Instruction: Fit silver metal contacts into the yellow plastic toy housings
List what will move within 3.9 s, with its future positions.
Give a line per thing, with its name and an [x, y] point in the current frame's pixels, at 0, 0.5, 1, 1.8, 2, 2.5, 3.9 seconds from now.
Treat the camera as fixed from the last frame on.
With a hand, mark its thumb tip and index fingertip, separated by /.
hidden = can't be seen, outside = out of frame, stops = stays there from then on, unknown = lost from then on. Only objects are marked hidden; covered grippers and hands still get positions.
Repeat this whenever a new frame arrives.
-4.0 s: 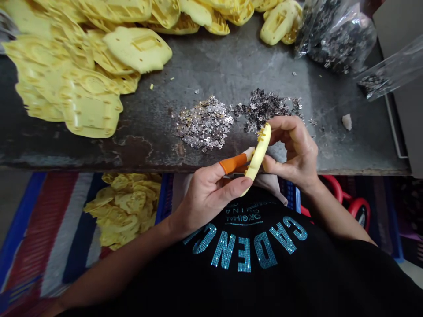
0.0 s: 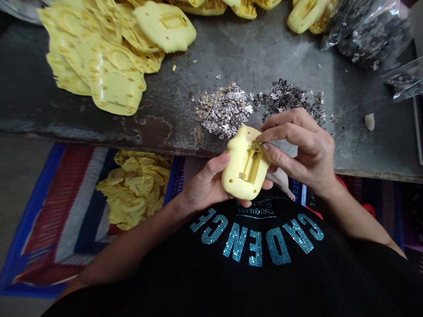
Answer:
yellow plastic toy housing: [246, 164] [242, 162] [245, 167] [249, 192] [254, 200] [267, 201] hidden
yellow plastic toy housing: [118, 82] [118, 82] [118, 82] [118, 82] [118, 82] [118, 82] [117, 53]
small silver metal contact: [255, 144] [248, 146] [250, 151] [259, 182] [272, 194] hidden hidden
left hand: [229, 155]/[260, 149] [231, 157]/[261, 145] [227, 157]/[260, 145] [240, 202]/[271, 166] [241, 213]/[274, 174] [273, 227]/[260, 165] unknown
right hand: [262, 147]/[259, 146] [264, 158]/[249, 150] [263, 158]/[252, 154] [277, 198]/[262, 185] [291, 197]/[274, 203] [277, 199]/[269, 153] [106, 86]/[109, 82]

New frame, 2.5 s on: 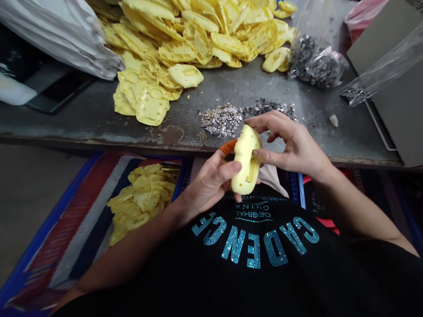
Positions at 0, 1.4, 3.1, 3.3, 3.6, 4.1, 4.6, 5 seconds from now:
yellow plastic toy housing: [152, 106] [158, 89] hidden [232, 140] [247, 137] [240, 138] [242, 140] [242, 142]
small silver metal contact: hidden hidden [300, 121] [298, 120] [281, 116] [253, 118] [258, 118] [259, 119]
right hand: [252, 155]/[244, 127] [150, 104]/[150, 104] [302, 123]/[302, 123] [302, 120]/[300, 122] [283, 118]/[283, 116] [257, 123]/[253, 123] [260, 121]/[259, 123] [261, 120]/[261, 125]

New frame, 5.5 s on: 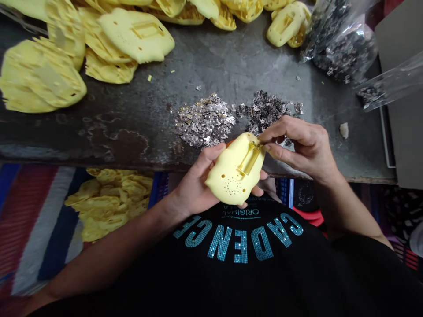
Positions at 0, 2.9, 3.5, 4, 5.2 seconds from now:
yellow plastic toy housing: [237, 169] [242, 139] [247, 158] [241, 169] [245, 166]
small silver metal contact: [260, 144] [254, 165] [244, 176] [237, 182] [242, 177]
small silver metal contact: hidden [317, 140] [274, 156] [251, 152] [256, 154]
left hand: [228, 143]/[259, 153] [251, 145]/[244, 126] [238, 141]/[263, 150] [228, 145]/[259, 160] [230, 142]/[264, 151]
right hand: [265, 146]/[258, 146] [318, 143]/[314, 141] [280, 163]/[275, 160] [253, 159]/[251, 159] [263, 164]/[258, 163]

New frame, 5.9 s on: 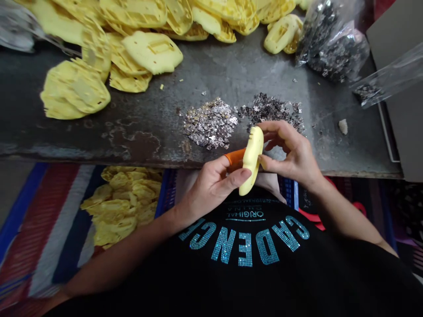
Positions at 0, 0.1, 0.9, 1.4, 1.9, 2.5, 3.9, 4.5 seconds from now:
yellow plastic toy housing: [251, 161] [252, 162] [189, 138] [228, 155] [232, 153] [237, 158] [243, 161] [239, 159]
small silver metal contact: hidden hidden [197, 159] [232, 171] [238, 168] [238, 172] hidden hidden
small silver metal contact: hidden hidden hidden [251, 132] [256, 128] [244, 141] [248, 150] hidden
left hand: [248, 167]/[257, 151] [249, 170]/[259, 158] [157, 134]/[201, 123] [214, 149]/[237, 141] [218, 145]/[240, 143] [223, 143]/[248, 145] [236, 155]/[244, 145] [240, 163]/[237, 146]
right hand: [254, 160]/[255, 133] [254, 163]/[257, 133] [235, 119]/[240, 129] [247, 133]/[256, 135] [254, 131]/[260, 131] [242, 146]/[254, 143] [247, 153]/[239, 129] [242, 156]/[235, 130]

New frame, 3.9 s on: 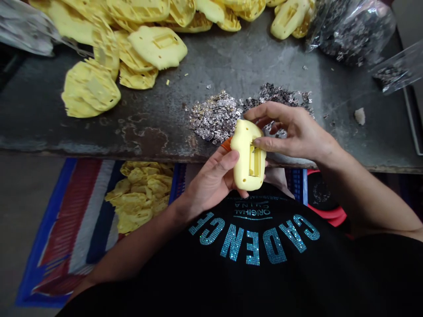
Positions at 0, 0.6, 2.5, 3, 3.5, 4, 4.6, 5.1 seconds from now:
yellow plastic toy housing: [159, 47] [159, 47] [227, 153] [257, 139] [253, 144] [251, 148] [257, 149] [259, 152]
small silver metal contact: hidden hidden hidden hidden hidden [313, 134] [312, 138] [287, 140]
left hand: [240, 147]/[249, 138] [244, 156]/[242, 139] [204, 132]/[224, 132] [242, 116]/[258, 131] [240, 122]/[257, 136] [238, 128]/[257, 138] [244, 128]/[262, 141] [248, 130]/[272, 142]
right hand: [252, 146]/[244, 122] [248, 149]/[240, 123] [242, 163]/[213, 145] [318, 118]/[318, 117] [314, 135]/[314, 136] [317, 134]/[314, 137] [311, 140]/[314, 139] [290, 146]/[289, 145]

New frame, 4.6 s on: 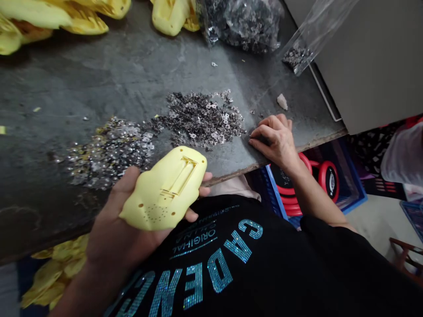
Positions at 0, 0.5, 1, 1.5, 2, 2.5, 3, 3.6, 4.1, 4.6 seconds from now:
yellow plastic toy housing: [166, 189] [152, 203] [124, 226] [142, 217] [137, 219] [141, 219] [140, 227] [139, 228] [145, 203] [152, 177]
small silver metal contact: [249, 137] [203, 163] [165, 170] [170, 169] [167, 168] [165, 172] hidden hidden hidden [177, 196]
left hand: [144, 167]/[189, 164] [144, 171]/[194, 166] [118, 187]/[183, 174] [122, 185]/[182, 161] [117, 187]/[184, 166] [120, 188]/[180, 167] [150, 219]/[160, 170] [108, 208]/[155, 179] unknown
right hand: [249, 140]/[251, 137] [208, 168]/[208, 167] [175, 178]/[172, 178] [184, 176]/[171, 178] [188, 173]/[164, 171] [184, 176]/[164, 175] [178, 182]/[170, 171] [178, 188]/[181, 165] [248, 142]/[241, 139] [266, 137]/[262, 132]

